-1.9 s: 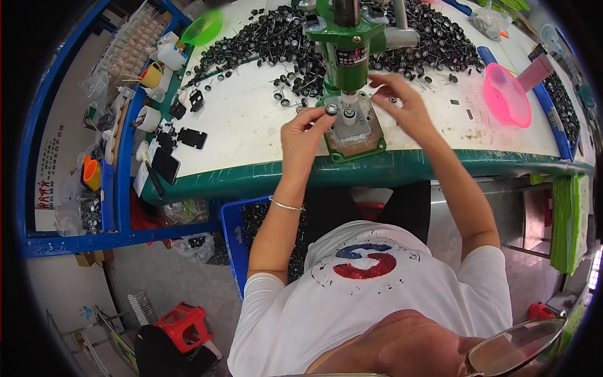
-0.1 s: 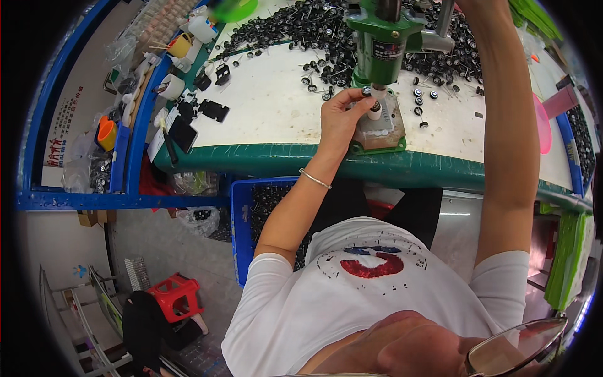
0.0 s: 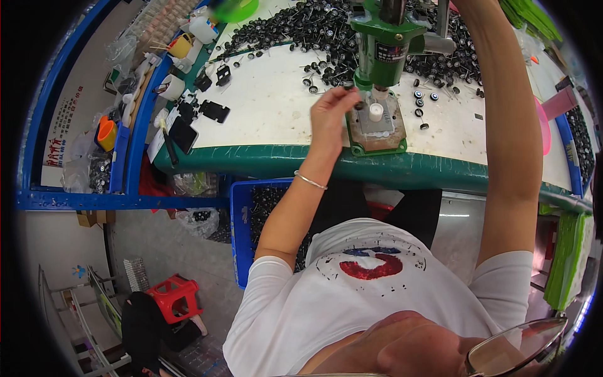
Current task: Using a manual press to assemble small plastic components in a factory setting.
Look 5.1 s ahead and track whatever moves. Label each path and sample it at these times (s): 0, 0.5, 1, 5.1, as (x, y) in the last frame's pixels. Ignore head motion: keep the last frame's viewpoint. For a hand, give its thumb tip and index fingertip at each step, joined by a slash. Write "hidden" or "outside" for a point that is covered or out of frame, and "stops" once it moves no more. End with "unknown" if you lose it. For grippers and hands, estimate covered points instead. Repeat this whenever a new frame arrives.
metal press lever with red knob: (443, 17) (429, 24) (416, 19) (440, 28)
black toy wheel with axle: hidden hidden (316, 95) (305, 111)
small black toy wheel: (433, 96) (433, 96) (433, 102) (307, 125)
left hand: (355, 98)/(352, 92) (316, 107)/(310, 102) (320, 100)/(322, 91) (299, 109)/(293, 108)

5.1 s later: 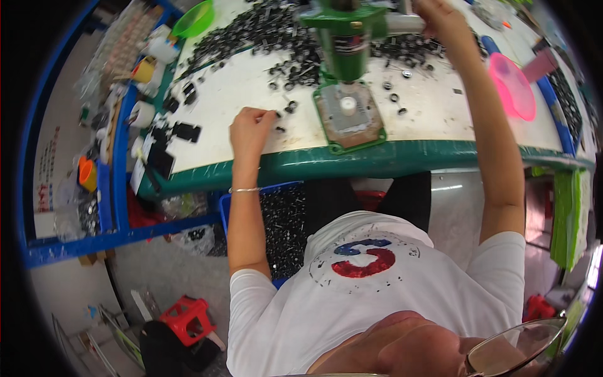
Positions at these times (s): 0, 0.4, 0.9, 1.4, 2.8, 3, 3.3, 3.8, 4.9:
metal press lever with red knob: (406, 7) (403, 7) (403, 7) (403, 7) hidden (444, 15) (455, 11) outside outside
black toy wheel with axle: hidden (282, 101) (279, 94) (331, 95) (344, 91) (343, 93) (347, 92) (341, 83) hidden
small black toy wheel: (407, 74) (409, 75) (390, 75) (349, 102) (353, 104) (353, 104) (353, 104) (349, 103) hidden
left hand: (270, 113)/(265, 114) (295, 102)/(289, 100) (283, 99)/(283, 87) (330, 103)/(330, 98) (350, 97)/(349, 91) (349, 99)/(348, 94) (350, 100)/(349, 94) (345, 92)/(343, 88) (282, 88)/(280, 87)
right hand: outside/(410, 1) (410, 81)/(409, 73) (389, 83)/(385, 67) (350, 113)/(344, 100) unknown

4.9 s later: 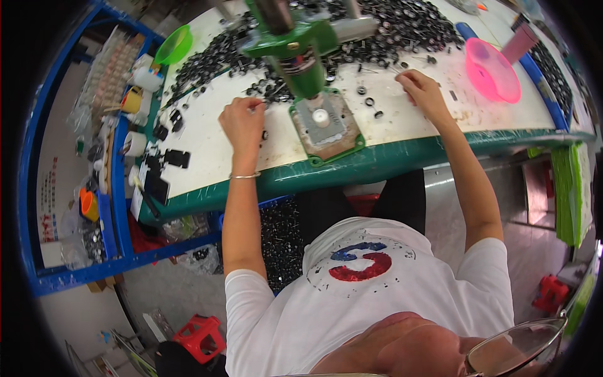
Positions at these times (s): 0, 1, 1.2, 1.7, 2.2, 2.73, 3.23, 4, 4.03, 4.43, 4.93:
black toy wheel with axle: hidden (266, 124) (278, 137) (282, 141) (284, 140) (292, 143) (296, 143) stops
left hand: (260, 106)/(259, 106) (266, 126)/(267, 115) (281, 140)/(278, 126) (283, 144)/(280, 136) (285, 143)/(282, 136) (292, 145)/(290, 138) (295, 146)/(293, 139) stops
right hand: (400, 78)/(397, 80) (349, 72)/(345, 60) (408, 65)/(411, 53) (364, 61)/(374, 48) (321, 58)/(318, 49) (392, 71)/(403, 55) (328, 56)/(327, 52) (357, 45)/(357, 41) (371, 47)/(370, 41) (340, 73)/(351, 55) (332, 60)/(328, 54)

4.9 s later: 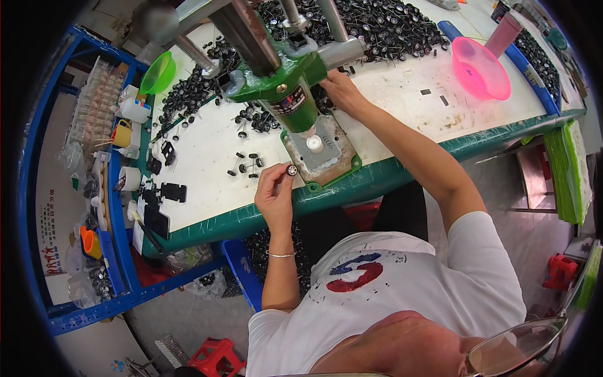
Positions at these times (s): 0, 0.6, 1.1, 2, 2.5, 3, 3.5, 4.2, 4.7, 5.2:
pink plastic bowl: (481, 69) (481, 69) (481, 69) (451, 64) (441, 68) (432, 65) (443, 66) (478, 110) (476, 110) (554, 101)
black toy wheel with axle: (292, 170) (291, 171) (288, 172) (287, 169) (288, 168) (279, 162) (267, 165) hidden hidden hidden
left hand: (292, 174)/(288, 167) (288, 175)/(286, 167) (286, 177)/(284, 169) (285, 173)/(285, 167) (286, 173)/(284, 167) (278, 167)/(277, 160) (267, 169)/(263, 160) (250, 187)/(247, 178) (418, 182)/(429, 178) (520, 106)/(525, 106)
right hand: (316, 79)/(311, 73) (274, 84)/(272, 82) (384, 71)/(372, 65) (449, 99)/(445, 97) (444, 109)/(441, 99) (450, 85)/(467, 74) (460, 102)/(455, 86) (485, 146)/(478, 123) (491, 146)/(480, 117) (563, 124)/(557, 112)

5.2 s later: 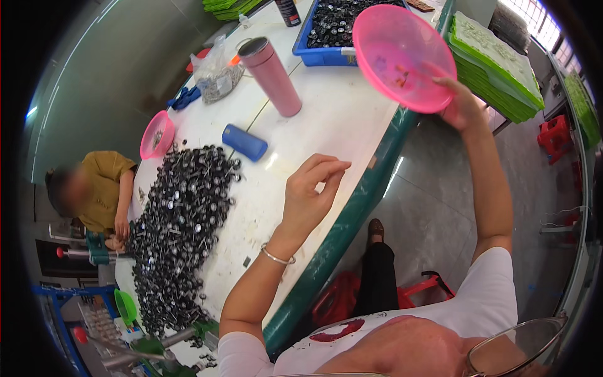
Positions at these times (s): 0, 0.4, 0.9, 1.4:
pink plastic bowl: (403, 58) outside outside (386, 3)
left hand: (340, 171)/(346, 163) (349, 73)/(352, 67) (338, 40)/(332, 35) (317, 28)/(303, 38)
right hand: (436, 79)/(419, 66) (439, 15)/(447, 7) outside (401, 11)/outside

